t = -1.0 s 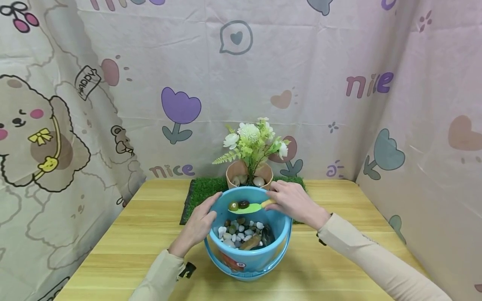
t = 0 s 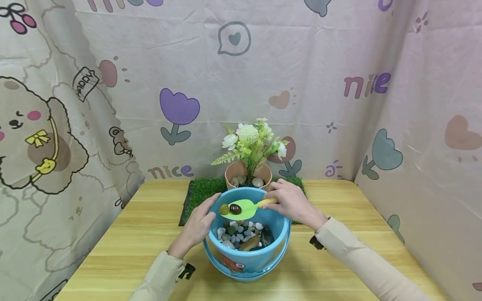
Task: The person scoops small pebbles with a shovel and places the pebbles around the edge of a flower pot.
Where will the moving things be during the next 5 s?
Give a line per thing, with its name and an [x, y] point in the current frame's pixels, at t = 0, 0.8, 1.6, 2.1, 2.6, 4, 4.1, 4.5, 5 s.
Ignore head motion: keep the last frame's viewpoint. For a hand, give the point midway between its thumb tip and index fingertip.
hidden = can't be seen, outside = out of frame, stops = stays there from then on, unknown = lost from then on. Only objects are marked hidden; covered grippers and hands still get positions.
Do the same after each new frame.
green shovel with orange handle: [255, 207] [255, 207] [259, 208] [268, 194] [277, 183] [277, 177] [277, 177] [278, 177] [271, 181]
amber pebble: [224, 209] [225, 207] [230, 204] [240, 188] [252, 175] hidden hidden hidden hidden
dark brown pebble: [235, 209] [236, 207] [240, 207] [249, 191] [261, 178] stops
right hand: [259, 207] [260, 208] [263, 209] [272, 196] [278, 186] [281, 182] [280, 182] [279, 181] [274, 184]

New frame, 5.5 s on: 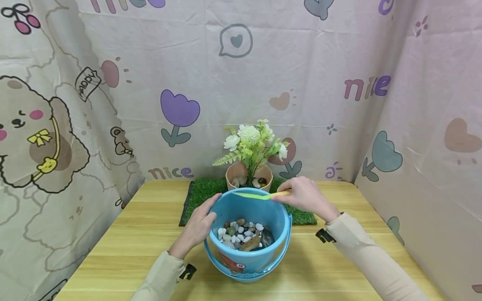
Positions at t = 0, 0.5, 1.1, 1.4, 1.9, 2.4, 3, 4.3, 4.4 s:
green shovel with orange handle: [267, 197] [257, 220] [254, 223] [256, 218] [260, 223] [259, 218] [259, 213] [256, 209] [256, 208]
olive green pebble: [231, 231] [231, 231] [233, 225] [238, 217] [239, 220] [240, 216] [233, 213] [227, 205] [228, 204]
pinkish tan pebble: [240, 222] [240, 222] [241, 222] [242, 221] [245, 220] [247, 215] [240, 210] [235, 202] [235, 201]
right hand: [269, 199] [262, 220] [259, 224] [262, 219] [263, 222] [261, 219] [262, 216] [258, 212] [259, 211]

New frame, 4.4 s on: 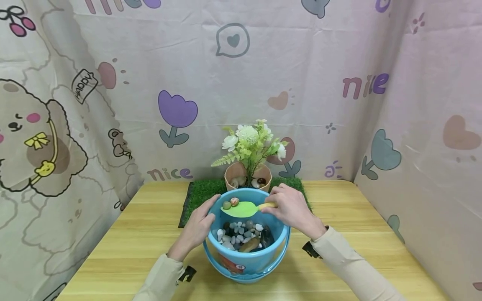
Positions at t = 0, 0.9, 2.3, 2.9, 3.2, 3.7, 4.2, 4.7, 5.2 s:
green shovel with orange handle: [255, 208] [257, 206] [269, 201] [280, 182] [280, 179] [279, 176] [279, 176] [281, 178] [282, 181]
olive green pebble: [227, 205] [229, 204] [243, 196] [258, 177] [259, 173] hidden hidden hidden hidden
pinkish tan pebble: [234, 201] [236, 201] [251, 199] [265, 180] [266, 177] [260, 172] hidden hidden hidden
right hand: [258, 211] [260, 208] [272, 204] [282, 187] [285, 185] [285, 180] [285, 180] [285, 184] [284, 185]

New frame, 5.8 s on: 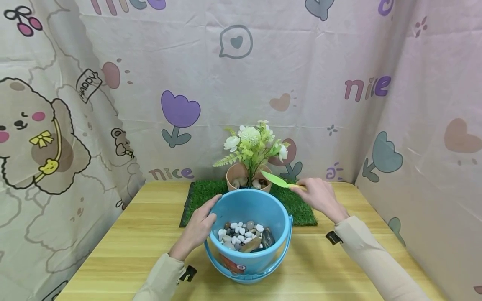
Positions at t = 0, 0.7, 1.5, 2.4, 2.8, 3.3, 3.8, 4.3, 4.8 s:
green shovel with orange handle: [286, 186] [282, 195] [266, 218] [250, 232] [254, 222] [261, 217] [265, 225] stops
right hand: [289, 191] [282, 199] [270, 219] [256, 231] [259, 223] [266, 218] [269, 223] [265, 221] [265, 219]

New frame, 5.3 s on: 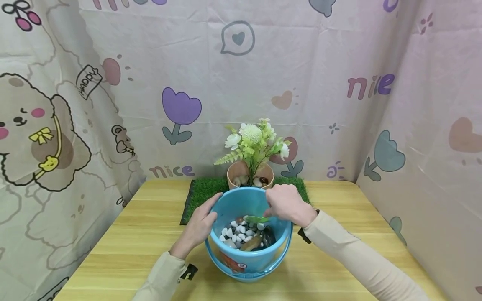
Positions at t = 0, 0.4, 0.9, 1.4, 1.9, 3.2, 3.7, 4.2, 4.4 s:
green shovel with orange handle: [265, 219] [265, 220] [262, 219] [261, 220] [261, 216] [257, 207] [257, 206] [262, 205] [262, 205]
off-white oval pebble: hidden hidden hidden [247, 218] [240, 216] [225, 206] [224, 204] [234, 202] [234, 201]
gray-brown oval pebble: hidden hidden hidden hidden [248, 215] [233, 202] [233, 202] [244, 204] [244, 203]
right hand: [265, 217] [264, 217] [263, 217] [263, 218] [264, 219] [259, 211] [259, 209] [265, 208] [265, 207]

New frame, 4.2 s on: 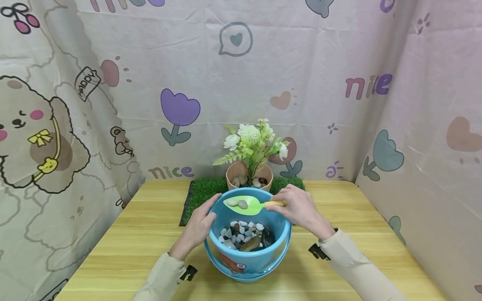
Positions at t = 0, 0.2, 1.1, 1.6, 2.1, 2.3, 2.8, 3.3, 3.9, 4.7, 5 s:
green shovel with orange handle: [261, 206] [261, 205] [267, 194] [275, 181] [270, 178] [270, 175] [273, 176] [272, 179] [284, 191] [297, 203] [305, 209]
off-white oval pebble: [233, 202] [233, 201] [241, 186] [253, 175] [247, 177] hidden hidden hidden hidden hidden hidden
gray-brown oval pebble: [242, 204] [243, 204] [250, 190] [260, 178] [254, 179] [250, 182] hidden hidden hidden hidden hidden
right hand: [264, 208] [264, 208] [270, 197] [277, 188] [273, 182] [273, 180] [273, 178] [272, 183] [285, 196] [297, 213] [302, 218]

